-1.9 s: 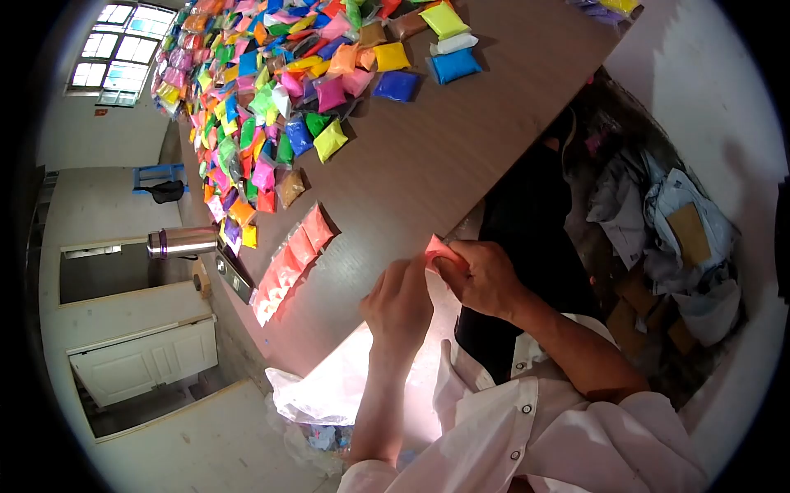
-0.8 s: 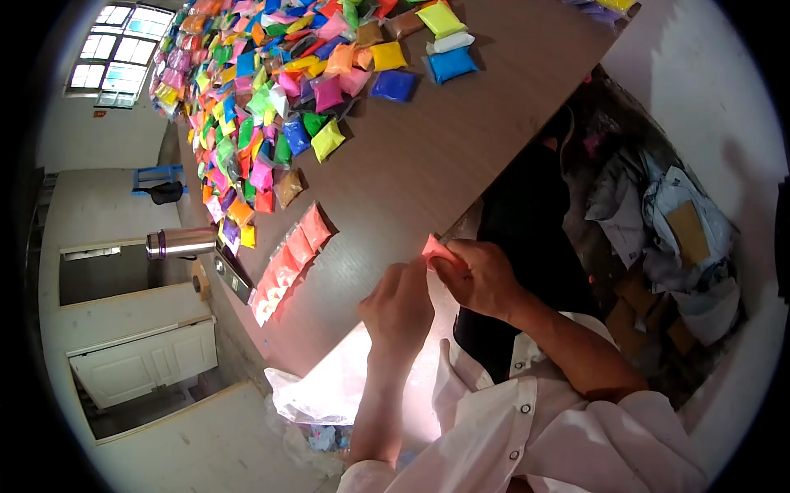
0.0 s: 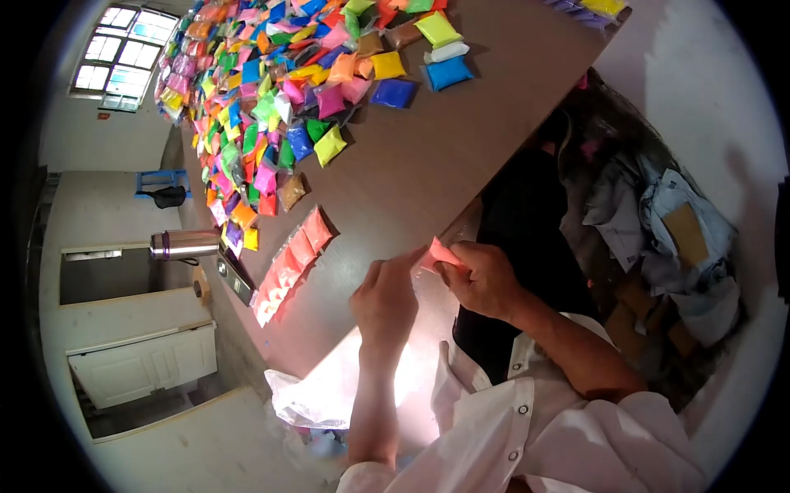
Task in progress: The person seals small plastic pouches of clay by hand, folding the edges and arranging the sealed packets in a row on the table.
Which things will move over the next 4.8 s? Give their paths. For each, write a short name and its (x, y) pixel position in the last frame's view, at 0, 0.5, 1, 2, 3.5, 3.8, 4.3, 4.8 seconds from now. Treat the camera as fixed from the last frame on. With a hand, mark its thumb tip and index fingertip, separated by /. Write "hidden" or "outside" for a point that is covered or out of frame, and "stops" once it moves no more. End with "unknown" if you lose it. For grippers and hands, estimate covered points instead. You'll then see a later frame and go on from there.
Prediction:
coral pink clay pouch: (443, 254) (471, 254) (475, 266) (461, 286) (438, 292) (440, 299) (441, 295) (444, 288)
pink plastic clay knife: (416, 255) (404, 223) (389, 201) stops
left hand: (403, 264)/(408, 257) (398, 234)/(397, 229) (460, 264)/(451, 248) (426, 254)/(445, 276) (430, 293)/(428, 282) (430, 292)/(427, 281) (433, 295)/(434, 289) (445, 295)/(445, 288)
right hand: (436, 266)/(445, 264) (467, 266)/(482, 268) (467, 282)/(466, 268) (465, 305)/(462, 292) (451, 299)/(448, 282) (455, 300)/(450, 287) (452, 292)/(448, 282) (456, 288)/(450, 274)

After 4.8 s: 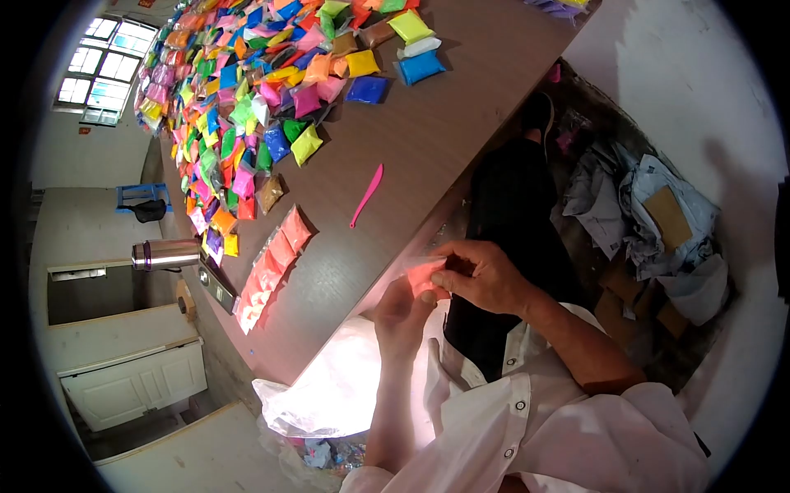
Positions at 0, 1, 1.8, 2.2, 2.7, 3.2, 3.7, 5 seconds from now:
coral pink clay pouch: (426, 277) (430, 279) (433, 298) (433, 302) (400, 291) (339, 275) (343, 276) (287, 241)
left hand: (427, 284)/(428, 279) (439, 291)/(433, 284) (420, 290)/(419, 290) (415, 292)/(416, 286) (377, 297)/(383, 292) (291, 321)/(289, 317) (279, 321)/(279, 320) (282, 322)/(279, 322)
right hand: (439, 277)/(432, 263) (441, 276)/(434, 264) (435, 288)/(431, 282) (433, 294)/(428, 283) (387, 278)/(386, 274) (328, 270)/(324, 254) (345, 304)/(322, 274) (283, 261)/(265, 250)

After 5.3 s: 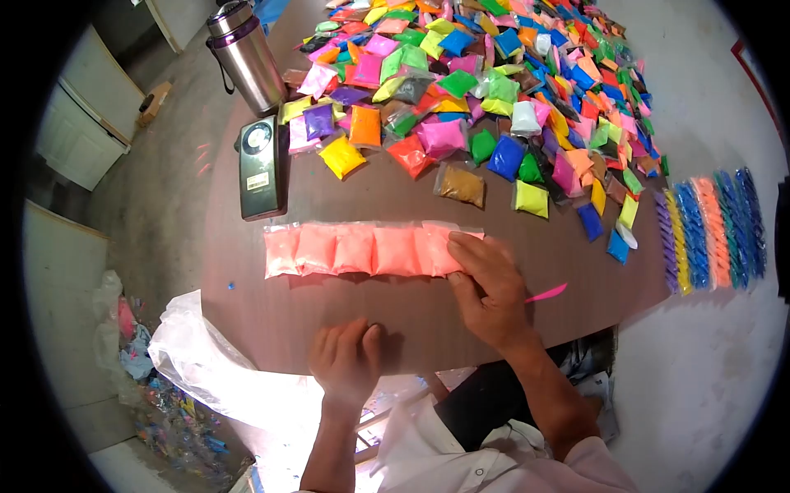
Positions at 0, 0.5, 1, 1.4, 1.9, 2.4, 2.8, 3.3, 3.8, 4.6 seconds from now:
coral pink clay pouch: (449, 249) (479, 253) (465, 244) (468, 243) (469, 255) stops
left hand: (370, 328)/(364, 324) (367, 327)/(362, 323) (367, 326)/(363, 324) (367, 325)/(364, 324) (370, 327)/(364, 325) (372, 322)/(368, 321) (376, 323)/(370, 323) (403, 118)/(404, 113) (413, 34)/(401, 25) (531, 80)/(518, 91)
right hand: (458, 273)/(454, 245) (491, 271)/(486, 244) (446, 278)/(447, 253) (444, 276)/(445, 249) (558, 302)/(566, 286) (563, 304)/(569, 289) (563, 303)/(566, 291) (564, 301)/(567, 290) (573, 294)/(571, 294) (571, 302)/(572, 296)

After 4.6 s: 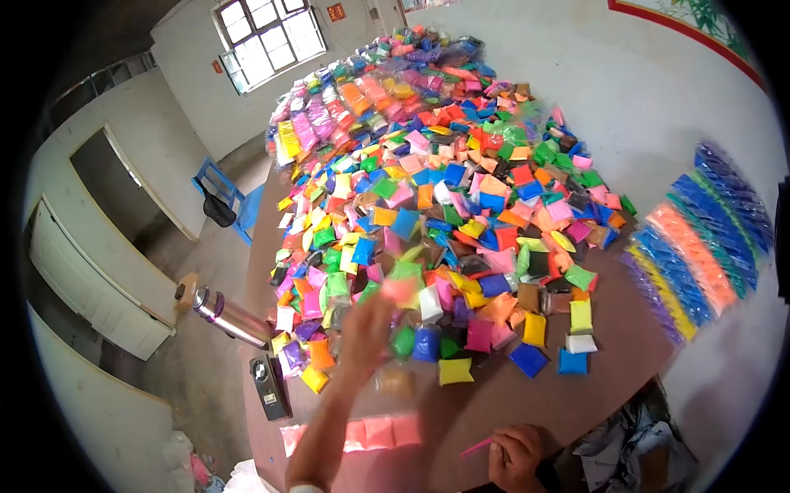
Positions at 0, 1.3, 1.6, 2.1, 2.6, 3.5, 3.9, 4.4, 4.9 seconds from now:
coral pink clay pouch: (400, 291) (472, 462) (471, 461) (477, 475) (480, 472) (484, 462) (485, 463) (485, 459) (489, 454)
left hand: (387, 302)/(390, 308) (472, 470)/(469, 455) (475, 469)/(472, 460) (476, 468)/(476, 464) (475, 460)/(474, 459) (478, 460)/(479, 455) (480, 462)/(479, 456) stops
right hand: (497, 446)/(499, 440) (483, 464)/(480, 457) (485, 464)/(482, 454) (481, 469)/(479, 463) (485, 466)/(483, 458) (490, 459)/(487, 451) (491, 463)/(485, 451) (494, 463)/(490, 450) (496, 454)/(496, 440)

